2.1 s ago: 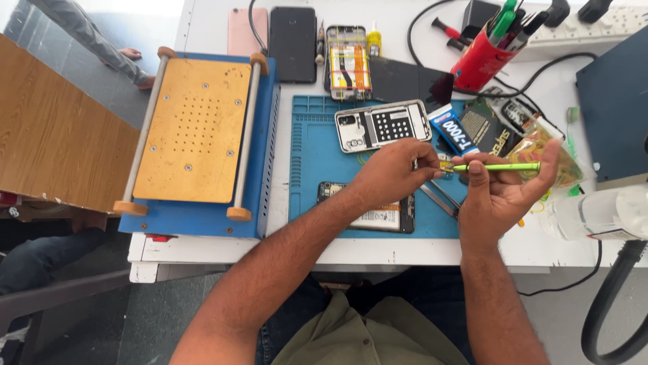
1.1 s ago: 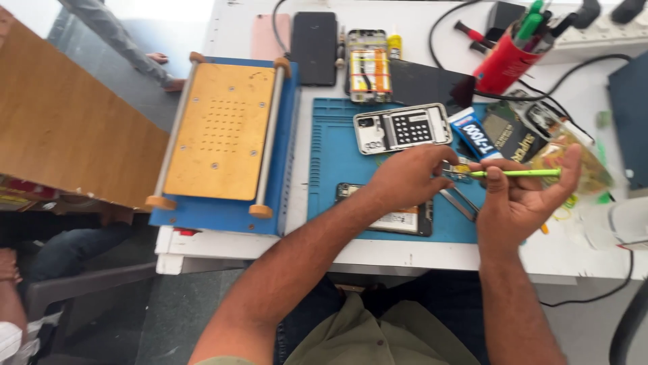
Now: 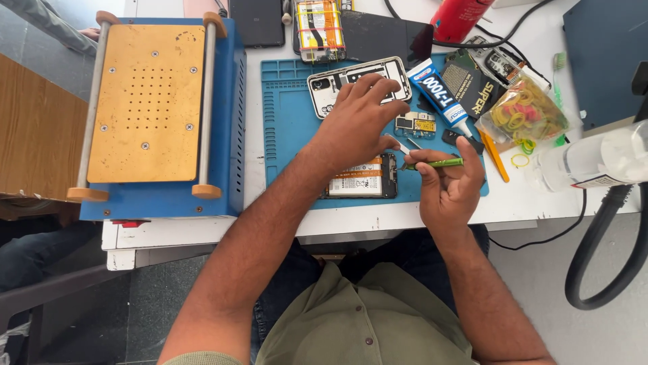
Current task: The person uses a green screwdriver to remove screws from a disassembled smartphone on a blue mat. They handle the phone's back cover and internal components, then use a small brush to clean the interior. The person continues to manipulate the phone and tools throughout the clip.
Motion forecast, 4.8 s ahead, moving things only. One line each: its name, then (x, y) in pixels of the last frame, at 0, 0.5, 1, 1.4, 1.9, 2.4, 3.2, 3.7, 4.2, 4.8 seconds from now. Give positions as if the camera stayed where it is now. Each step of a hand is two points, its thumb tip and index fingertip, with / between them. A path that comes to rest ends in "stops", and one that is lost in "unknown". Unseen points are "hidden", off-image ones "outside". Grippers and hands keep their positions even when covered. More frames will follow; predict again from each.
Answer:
green screwdriver: (433, 164) (415, 165) (405, 156) (403, 153) (404, 147) (403, 149) (407, 144) (409, 143) stops
left hand: (396, 151)/(405, 111) (393, 140)/(399, 112) (386, 166)/(403, 113) (386, 167)/(403, 112) (385, 164)/(402, 111) (384, 163)/(401, 109) (379, 166)/(391, 149) (381, 167)/(385, 162) (382, 165)/(386, 161) (383, 172)/(383, 159)
right hand: (423, 166)/(457, 139) (411, 170)/(429, 142) (404, 158)/(407, 122) (395, 156)/(404, 121) (392, 156)/(408, 117) (387, 157)/(405, 118) (403, 148)/(415, 107) (405, 144)/(414, 108) stops

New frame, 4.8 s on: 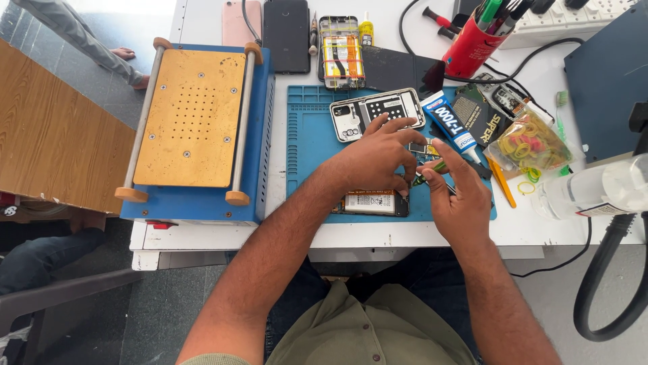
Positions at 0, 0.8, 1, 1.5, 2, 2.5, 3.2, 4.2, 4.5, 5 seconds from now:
green screwdriver: (430, 170) (433, 172) (432, 172) (435, 171) (431, 174) (427, 175) hidden (449, 176) (448, 163) (447, 164)
left hand: (403, 199)/(403, 187) (406, 195)/(408, 188) (407, 195)/(414, 185) (410, 197)/(415, 185) (400, 191)/(406, 188) (398, 190)/(407, 180) (399, 190)/(400, 186) (407, 173)/(405, 167) (400, 153)/(406, 142) (357, 94)/(361, 93)

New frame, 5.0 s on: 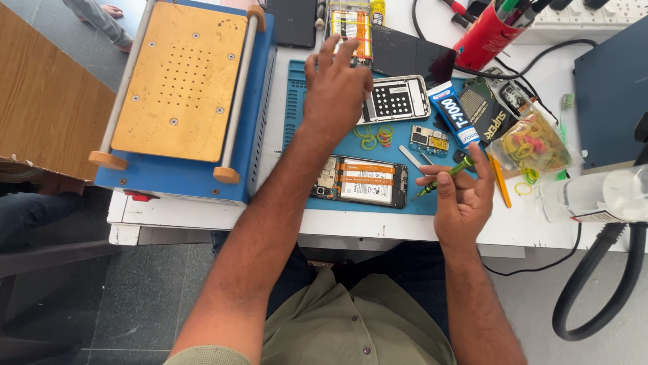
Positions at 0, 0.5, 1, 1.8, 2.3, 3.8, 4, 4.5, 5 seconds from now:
green screwdriver: (446, 175) (443, 178) (460, 181) (472, 194) (455, 204) (452, 198) (459, 177) (444, 153) (421, 127)
left hand: (363, 94)/(367, 93) (379, 101)/(380, 98) (385, 91)/(385, 81) (424, 197)/(415, 195) (385, 184)/(385, 206) (390, 187)/(396, 194) (380, 182)/(394, 171) (371, 216)/(363, 180) (374, 229)/(368, 168)
right hand: (444, 175)/(471, 145) (441, 177)/(465, 147) (454, 178)/(491, 169) (469, 192)/(508, 182) (456, 206)/(498, 189) (455, 202)/(506, 179) (461, 179)/(504, 157) (441, 158)/(471, 130) (424, 134)/(435, 99)

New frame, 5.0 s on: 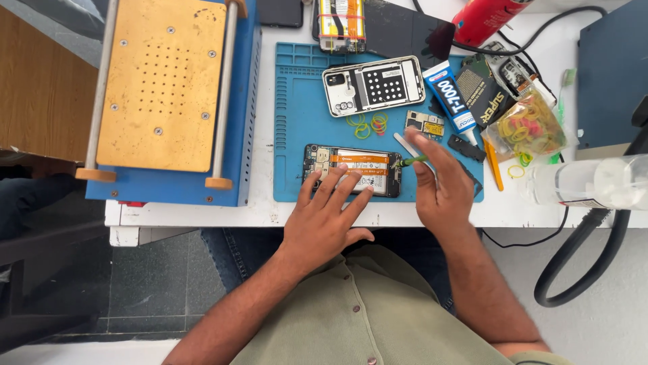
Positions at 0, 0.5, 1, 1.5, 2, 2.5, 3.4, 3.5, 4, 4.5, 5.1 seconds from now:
green screwdriver: (411, 161) (416, 141) (408, 147) (406, 153) (402, 157) (440, 168) (421, 177) (422, 177) (407, 182) stops
white phone back cover: (374, 86) (374, 86) (374, 86) (374, 86) (374, 86) (374, 86) (365, 90) (358, 89) stops
blue T-7000 glue tube: (450, 97) (450, 97) (450, 97) (450, 97) (450, 97) (450, 97) (450, 97) (450, 97) (450, 97) (443, 91) (478, 76)
left hand: (373, 239)/(367, 190) (370, 226)/(367, 182) (368, 229)/(363, 184) (366, 228)/(361, 184) (367, 235)/(361, 191) (365, 206)/(361, 170) (345, 143)/(345, 87) (344, 174)/(339, 118) (335, 218)/(320, 158) (330, 219)/(314, 160) (329, 220)/(315, 162)
right hand: (414, 164)/(423, 140) (404, 150)/(418, 121) (397, 156)/(414, 124) (392, 158)/(414, 124) (392, 161)/(404, 129) (422, 169)/(444, 144) (417, 181)/(420, 163) (416, 182)/(419, 162) (446, 162)/(451, 140) (453, 135)/(468, 95) (503, 107)/(510, 83)

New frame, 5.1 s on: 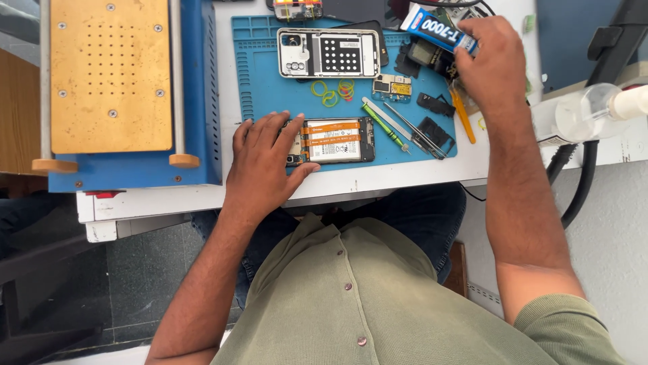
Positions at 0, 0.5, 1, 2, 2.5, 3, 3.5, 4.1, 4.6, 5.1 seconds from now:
black plastic motherboard cover: (434, 135) (433, 133) (444, 125) (412, 128) (392, 139) (344, 202) (335, 203) (334, 199) (327, 131) (309, 135)
left hand: (317, 170)/(298, 118) (318, 166)/(298, 115) (313, 169)/(289, 106) (315, 171)/(293, 111) (297, 180)/(291, 163) (318, 212)/(324, 213) (315, 214)/(315, 218) (306, 211)/(306, 200) (272, 166)/(262, 142) (270, 163)/(263, 142)
right hand: (461, 51)/(464, 27) (435, 145)/(443, 125) (446, 136)/(463, 114) (416, 141)/(387, 126) (386, 158)/(388, 142) (342, 217)/(342, 205) (335, 219)/(338, 178) (330, 229)/(321, 188) (314, 170)/(302, 129) (297, 165)/(282, 131)

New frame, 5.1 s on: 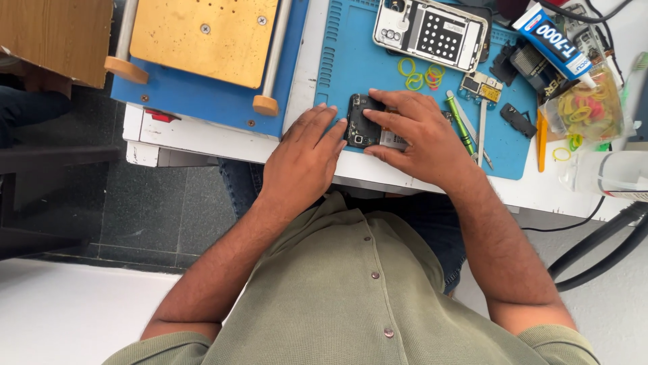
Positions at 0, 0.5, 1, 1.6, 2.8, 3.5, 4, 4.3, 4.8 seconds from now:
opened smartphone with exposed battery: (391, 130) (391, 130) (391, 130) (392, 129) (399, 132) (390, 144) (389, 143) (397, 131) (397, 131)
black plastic motherboard cover: (364, 121) (364, 119) (363, 120) (366, 118) (380, 125) (376, 141) (374, 143) (379, 127) (380, 126)
left hand: (341, 145)/(341, 120) (343, 145)/(342, 123) (349, 145)/(347, 115) (352, 144)/(350, 116) (363, 146)/(361, 97) (383, 108)/(375, 124) (378, 110)/(369, 124) (371, 141)/(376, 77) (369, 153)/(381, 81)
right hand: (368, 154)/(366, 114) (366, 152)/(364, 115) (365, 146)/(376, 97) (375, 151)/(379, 95) (380, 158)/(401, 99) (377, 166)/(394, 113) (367, 174)/(391, 119) (370, 168)/(399, 106) (368, 166)/(394, 94)

